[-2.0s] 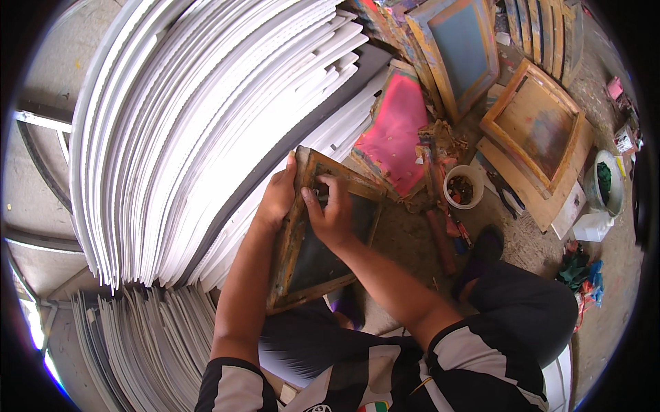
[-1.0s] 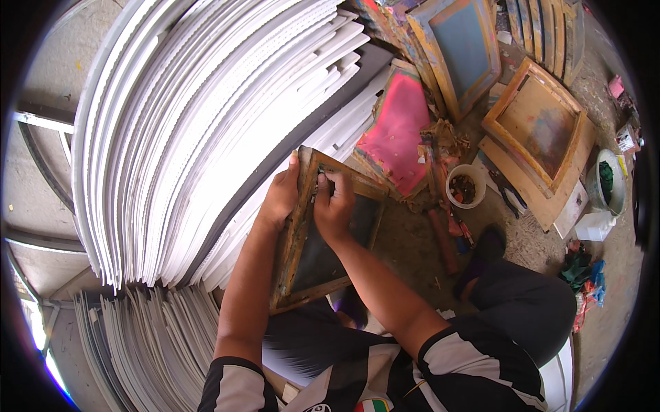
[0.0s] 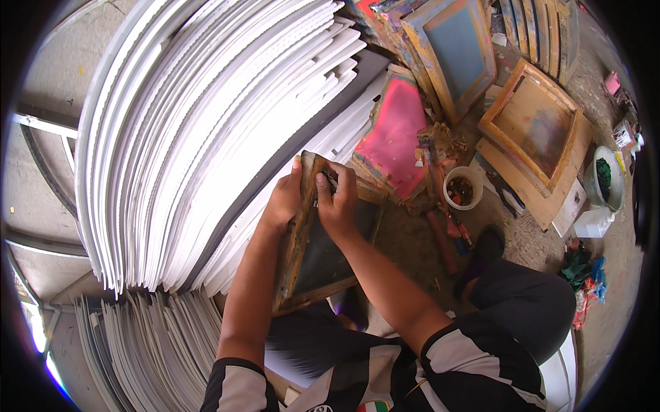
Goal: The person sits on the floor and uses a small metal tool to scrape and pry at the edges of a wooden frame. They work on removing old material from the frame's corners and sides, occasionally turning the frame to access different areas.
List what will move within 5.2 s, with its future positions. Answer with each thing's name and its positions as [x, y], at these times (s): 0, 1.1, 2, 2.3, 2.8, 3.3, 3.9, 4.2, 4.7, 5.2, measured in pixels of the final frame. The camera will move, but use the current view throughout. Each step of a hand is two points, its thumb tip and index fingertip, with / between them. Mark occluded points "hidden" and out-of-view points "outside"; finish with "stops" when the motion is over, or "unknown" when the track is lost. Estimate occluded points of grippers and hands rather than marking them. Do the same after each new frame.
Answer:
wooden screen frame with dark mesh: [325, 237] [323, 234] [324, 233] [324, 234] [329, 230] [317, 237] [308, 247] stops
strip of brown tape: hidden hidden hidden [347, 184] [373, 196] [378, 205] [349, 197] [351, 201] [391, 211] [395, 202]
left hand: [295, 158]/[307, 180] [289, 157]/[303, 179] [289, 157]/[301, 180] [286, 159]/[295, 183] [287, 154]/[297, 175] [257, 174]/[273, 182] [235, 197]/[257, 201] [231, 199]/[252, 202] [216, 204]/[236, 201] [213, 213]/[231, 209]
right hand: [324, 174]/[330, 165] [335, 173]/[341, 166] [343, 177]/[350, 179] [358, 179]/[363, 182] [393, 193]/[399, 189] [410, 203]/[413, 203] [349, 193]/[360, 183] [344, 200]/[353, 196] [407, 208]/[413, 202] [419, 182]/[416, 185]

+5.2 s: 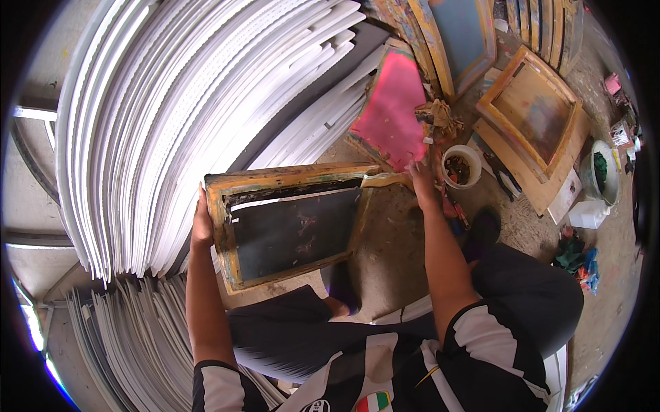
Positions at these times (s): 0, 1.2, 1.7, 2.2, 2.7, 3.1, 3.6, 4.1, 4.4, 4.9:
wooden screen frame with dark mesh: [294, 227] [296, 228] [292, 231] [291, 224] [312, 235] [314, 243] [313, 245] [310, 251] [307, 244] [304, 210]
strip of brown tape: [387, 180] [386, 182] [376, 180] [367, 179] [380, 174] [397, 187] [401, 186] [404, 187] [413, 182] [389, 195]
left hand: [197, 195]/[216, 190] [196, 198]/[213, 194] [196, 199]/[210, 196] [208, 191]/[219, 189] [234, 197]/[243, 206] [251, 209]/[251, 222] [257, 216]/[251, 217] [245, 243]/[243, 233] [231, 212]/[240, 215] [279, 153]/[264, 155]
right hand: [412, 160]/[408, 163] [381, 180]/[385, 183] [373, 169]/[371, 168] [365, 176]/[370, 181] [386, 163]/[384, 172] [382, 153]/[380, 163] [383, 154]/[378, 168] [378, 151]/[379, 163] [382, 146]/[383, 160] [389, 178]/[393, 183]

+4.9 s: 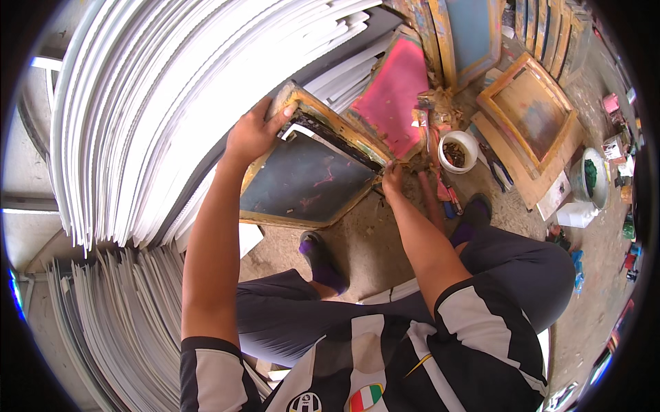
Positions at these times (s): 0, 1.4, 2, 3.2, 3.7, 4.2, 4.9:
wooden screen frame with dark mesh: [307, 170] [316, 152] [316, 155] [325, 159] [311, 160] [298, 160] [312, 166]
strip of brown tape: [385, 175] [392, 182] [401, 169] [393, 124] [404, 121] hidden hidden
left hand: [292, 108]/[273, 112] [312, 84]/[291, 96] [312, 86]/[290, 93] [340, 98]/[309, 104] [290, 94]/[284, 111] [266, 93]/[277, 113] [229, 123]/[250, 127]
right hand: [387, 158]/[390, 164] [390, 185]/[393, 183] [398, 182]/[396, 178] [411, 109]/[412, 111] [412, 113]/[418, 113] [371, 104]/[377, 100] [300, 145]/[307, 135]

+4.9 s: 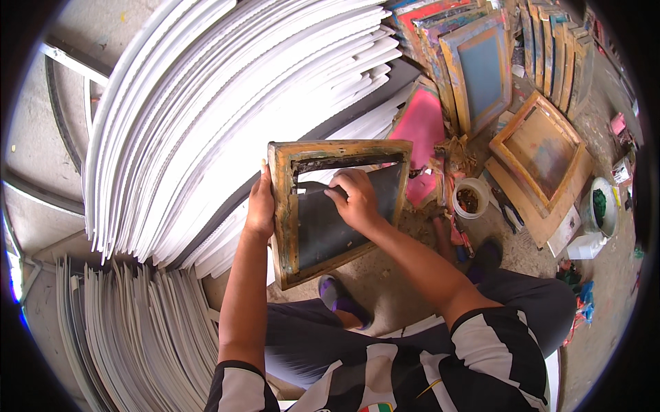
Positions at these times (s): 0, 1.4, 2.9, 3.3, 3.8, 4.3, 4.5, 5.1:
wooden screen frame with dark mesh: [336, 211] [341, 206] [346, 205] [351, 203] [353, 203] [350, 209] stops
left hand: [263, 166]/[281, 171] [270, 161]/[293, 167] [286, 155]/[301, 162] [312, 157]/[299, 167] [308, 156]/[298, 170] [304, 158]/[294, 174] [302, 160]/[291, 177] [309, 169]/[296, 171]
right hand: [327, 191]/[333, 183] [301, 214]/[307, 192] [316, 171]/[325, 177] [323, 149]/[316, 151] [318, 151]/[314, 151] [315, 168]/[318, 166] [310, 165]/[316, 170] [331, 183]/[327, 161]

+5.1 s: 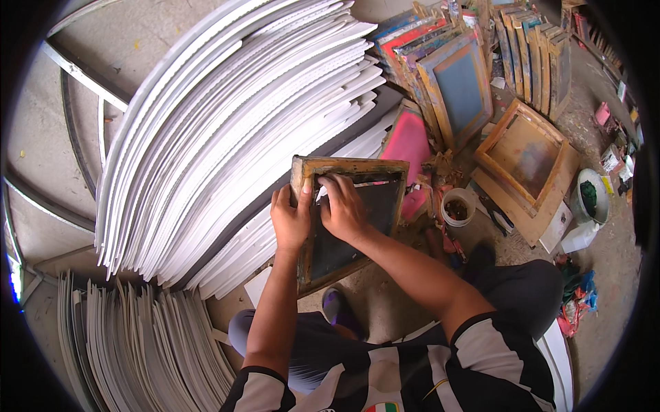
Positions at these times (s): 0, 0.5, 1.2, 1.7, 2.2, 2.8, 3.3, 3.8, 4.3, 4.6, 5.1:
wooden screen frame with dark mesh: [349, 221] [349, 222] [355, 223] [364, 204] [351, 209] [345, 208] [340, 208] [326, 217] [324, 213] [326, 214] [320, 224]
long strip of brown and black tape: hidden hidden hidden [330, 187] [321, 179] [320, 193] [319, 190] [353, 236] [361, 227] [363, 220] [373, 220]
left hand: [307, 185]/[297, 188] [311, 183]/[301, 189] [314, 184]/[314, 189] [307, 156]/[321, 162] [290, 156]/[300, 163] [271, 157]/[290, 175] [288, 163]/[287, 172] [268, 169]/[269, 182] [267, 187]/[270, 194] [269, 187]/[271, 193] [256, 196]/[260, 205]
right hand: [328, 197]/[323, 178] [325, 199]/[320, 178] [320, 191]/[324, 181] [360, 185]/[357, 168] [317, 188]/[319, 185] [322, 186]/[323, 191] [324, 164]/[315, 180] [359, 223]/[356, 229] [376, 176]/[361, 184] [354, 166]/[354, 169] [371, 225]/[382, 215]

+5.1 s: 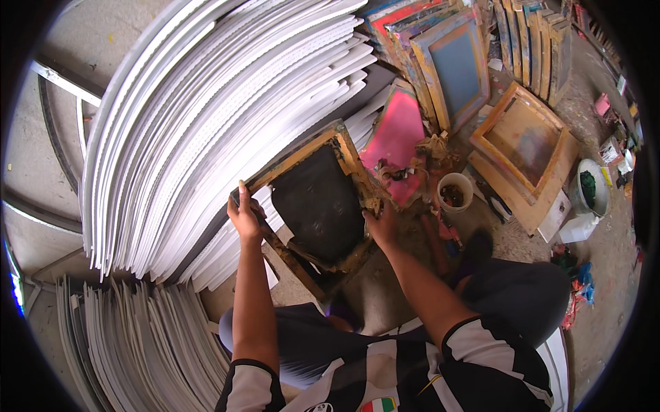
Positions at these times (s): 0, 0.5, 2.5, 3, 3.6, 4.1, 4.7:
wooden screen frame with dark mesh: [312, 211] [317, 190] [327, 206] [327, 207] [320, 188] [322, 192] [319, 198]
long strip of brown and black tape: [369, 204] [365, 176] [364, 191] [394, 214] [398, 165] [390, 173] [382, 155]
left hand: [242, 183]/[247, 191] [248, 216]/[251, 211] [304, 172]/[282, 181] [302, 170]/[280, 179] [264, 196]/[263, 205] [264, 215]/[262, 212] [257, 233]/[252, 224]
right hand: [367, 209]/[378, 198] [367, 188]/[367, 178] [371, 209]/[375, 213] [410, 241]/[420, 236] [412, 194]/[422, 193] [411, 178]/[421, 166] [383, 123]/[393, 122]

